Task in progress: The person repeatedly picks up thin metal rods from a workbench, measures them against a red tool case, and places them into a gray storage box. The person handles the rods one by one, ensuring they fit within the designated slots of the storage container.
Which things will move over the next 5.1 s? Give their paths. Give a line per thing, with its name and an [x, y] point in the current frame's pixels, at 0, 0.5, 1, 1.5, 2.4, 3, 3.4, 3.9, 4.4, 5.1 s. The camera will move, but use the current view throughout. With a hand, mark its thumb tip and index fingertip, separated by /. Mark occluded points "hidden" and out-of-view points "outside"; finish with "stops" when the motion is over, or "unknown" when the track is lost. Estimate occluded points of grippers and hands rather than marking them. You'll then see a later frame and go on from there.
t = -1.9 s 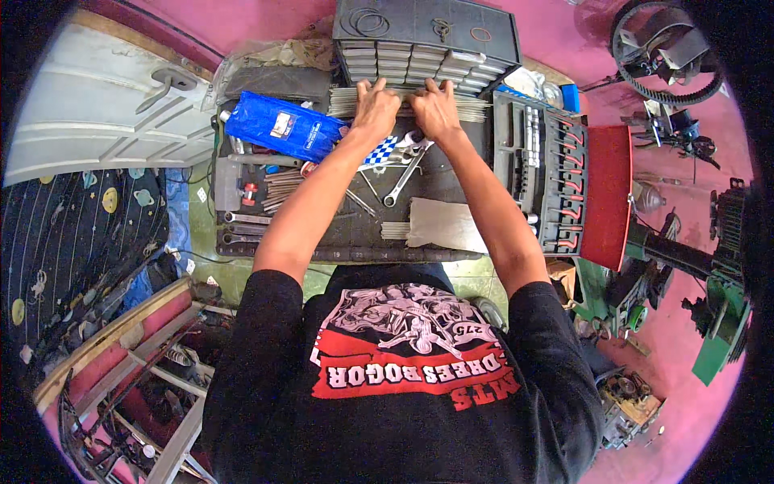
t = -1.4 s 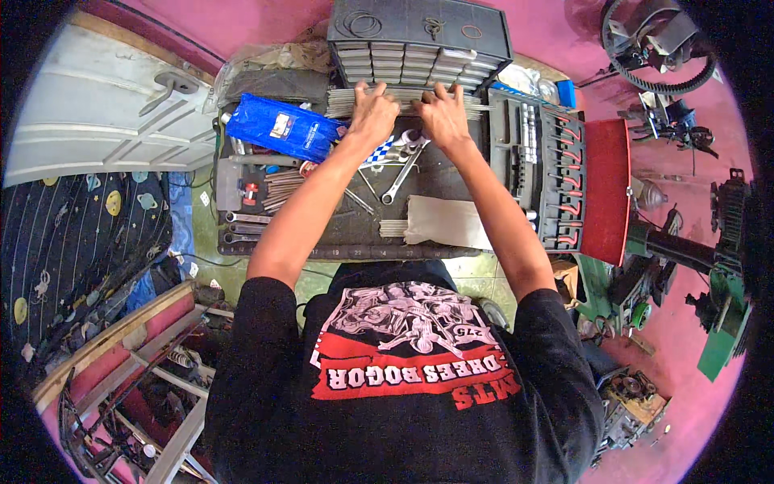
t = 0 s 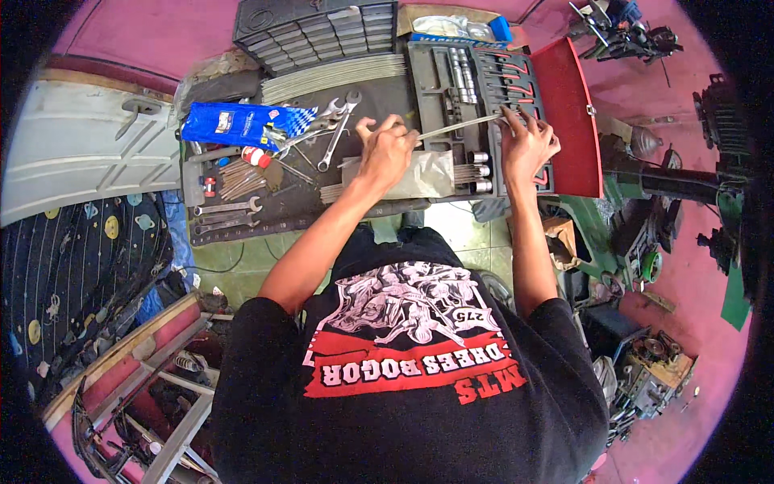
small bunch of thin metal rods: [428, 134] [500, 152] [553, 177] [530, 167] [460, 164] [425, 171] [407, 174] hidden hidden hidden
left hand: [411, 142]/[412, 141] [472, 161]/[477, 153] [531, 175]/[537, 172] [503, 172]/[512, 165] [464, 171]/[476, 161] [447, 179]/[458, 165] [438, 179]/[449, 167] [441, 180]/[446, 170] [351, 181]/[342, 169] [329, 202]/[319, 191]
right hand: [506, 125]/[506, 109] [575, 155]/[574, 137] [625, 198]/[622, 184] [603, 186]/[600, 172] [537, 167]/[531, 154] [496, 172]/[489, 161] [484, 175]/[476, 162] [476, 173]/[475, 165] [488, 178]/[491, 161] [474, 188]/[485, 165]

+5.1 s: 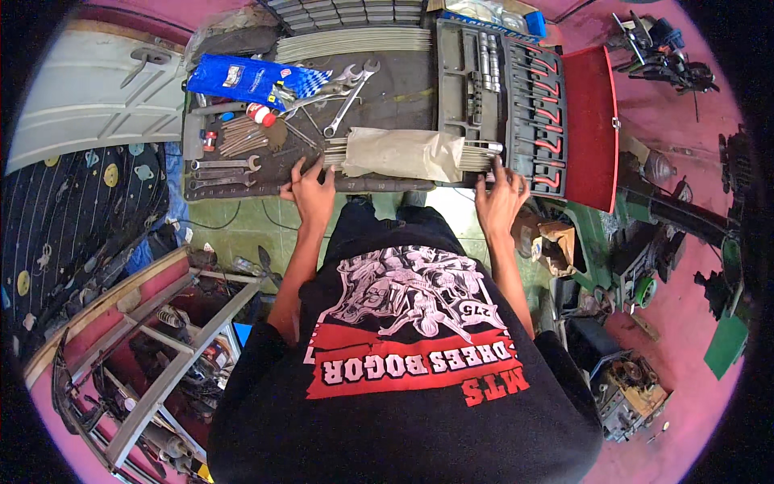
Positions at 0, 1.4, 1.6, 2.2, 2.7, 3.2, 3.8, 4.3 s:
left hand: [330, 170]/[322, 157] [323, 168]/[319, 150] [325, 176]/[321, 158] [328, 170]/[325, 151] [320, 100]/[316, 87] [338, 61]/[342, 49] stops
right hand: [483, 177]/[498, 156] [486, 174]/[502, 151] [485, 179]/[505, 158] [483, 176]/[499, 155] [446, 102]/[447, 79] [364, 56]/[361, 39] [366, 49]/[364, 45] [365, 47]/[362, 41]

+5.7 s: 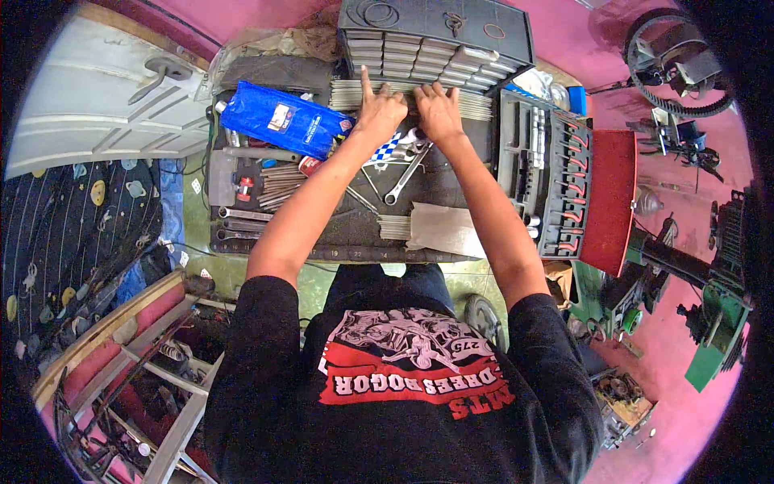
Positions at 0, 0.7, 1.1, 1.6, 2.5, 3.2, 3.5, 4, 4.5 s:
small bunch of thin metal rods: hidden [412, 105] [414, 105] [431, 112] [493, 168] [562, 239] [566, 244] [549, 233] [520, 228]
left hand: [391, 109]/[396, 104] [393, 108]/[393, 108] [396, 108]/[394, 106] [411, 118]/[411, 114] [482, 170]/[493, 164] [547, 239]/[558, 236] [553, 243]/[563, 240] [534, 236]/[546, 230] [520, 233]/[532, 226]
right hand: [424, 105]/[417, 91] [422, 110]/[417, 103] [422, 111]/[418, 105] [443, 121]/[440, 112] [557, 193]/[561, 183] [610, 260]/[616, 250] [613, 265]/[619, 258] [602, 255]/[604, 247] [580, 246]/[578, 240]

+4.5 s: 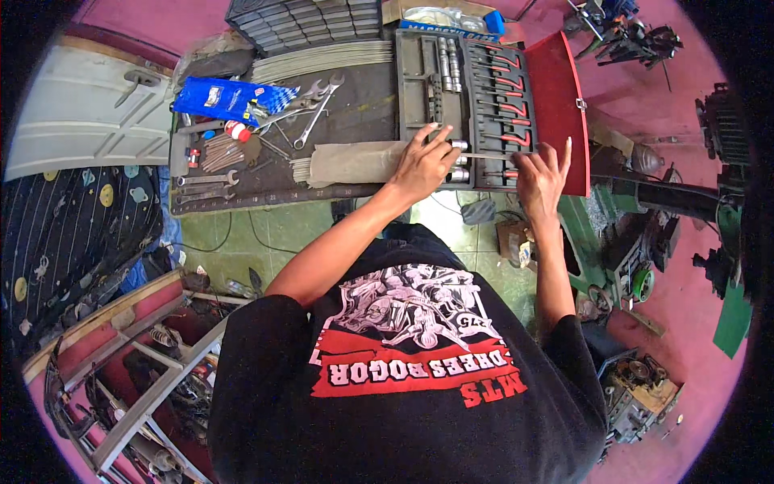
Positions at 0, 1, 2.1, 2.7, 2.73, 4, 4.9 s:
small bunch of thin metal rods: [441, 154] [398, 157] hidden hidden hidden hidden hidden
left hand: [445, 160]/[456, 150] [428, 166]/[439, 155] [418, 168]/[425, 161] [305, 163]/[298, 150] [303, 166]/[295, 153] [311, 182]/[306, 168] [300, 76]/[303, 74]
right hand: [526, 165]/[520, 157] [483, 166]/[472, 156] [455, 164]/[450, 155] [458, 166]/[461, 147] [457, 167]/[461, 146] [462, 174]/[468, 154] [332, 78]/[326, 66]

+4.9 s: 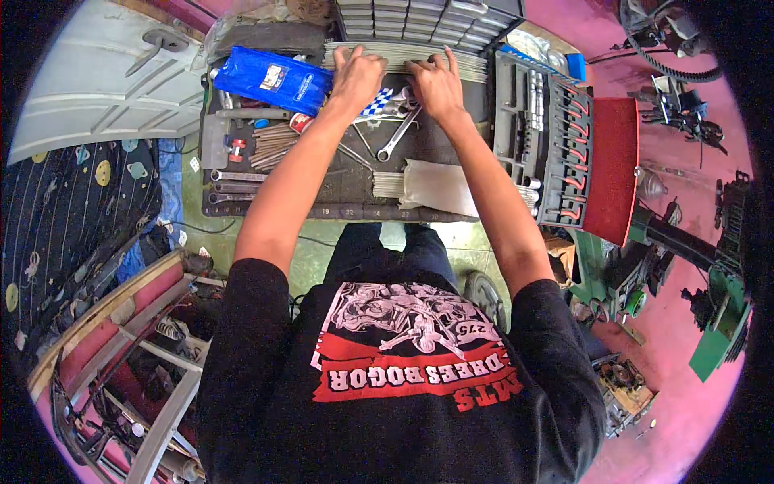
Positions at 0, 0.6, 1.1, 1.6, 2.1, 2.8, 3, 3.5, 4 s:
right hand: [416, 81]/[410, 66] [408, 68]/[406, 68] [408, 70]/[403, 63] [407, 69]/[401, 62] [403, 72]/[400, 65] stops

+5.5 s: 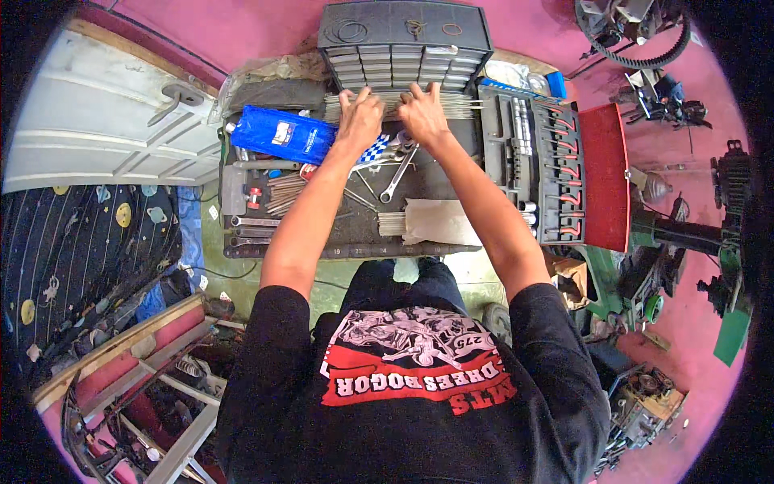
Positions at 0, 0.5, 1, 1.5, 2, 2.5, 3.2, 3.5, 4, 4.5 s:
small bunch of thin metal rods: [404, 104] [446, 110] [479, 139] [537, 175] [560, 204] [571, 228] [559, 226] [546, 218] [532, 213] [521, 209]
left hand: [378, 113]/[379, 109] [408, 112]/[414, 107] [461, 143]/[467, 144] [516, 182]/[517, 185] [543, 207]/[539, 214] [556, 228]/[555, 235] [538, 226]/[538, 231] [526, 220]/[530, 225] [510, 215]/[515, 218] [504, 209]/[506, 210]
right hand: [405, 114]/[405, 112] [451, 114]/[452, 110] [558, 153]/[553, 143] [602, 189]/[605, 179] [614, 220]/[621, 211] [627, 246]/[632, 239] [618, 241]/[621, 234] [613, 238]/[613, 229] [601, 228]/[602, 223] [592, 226]/[590, 219]

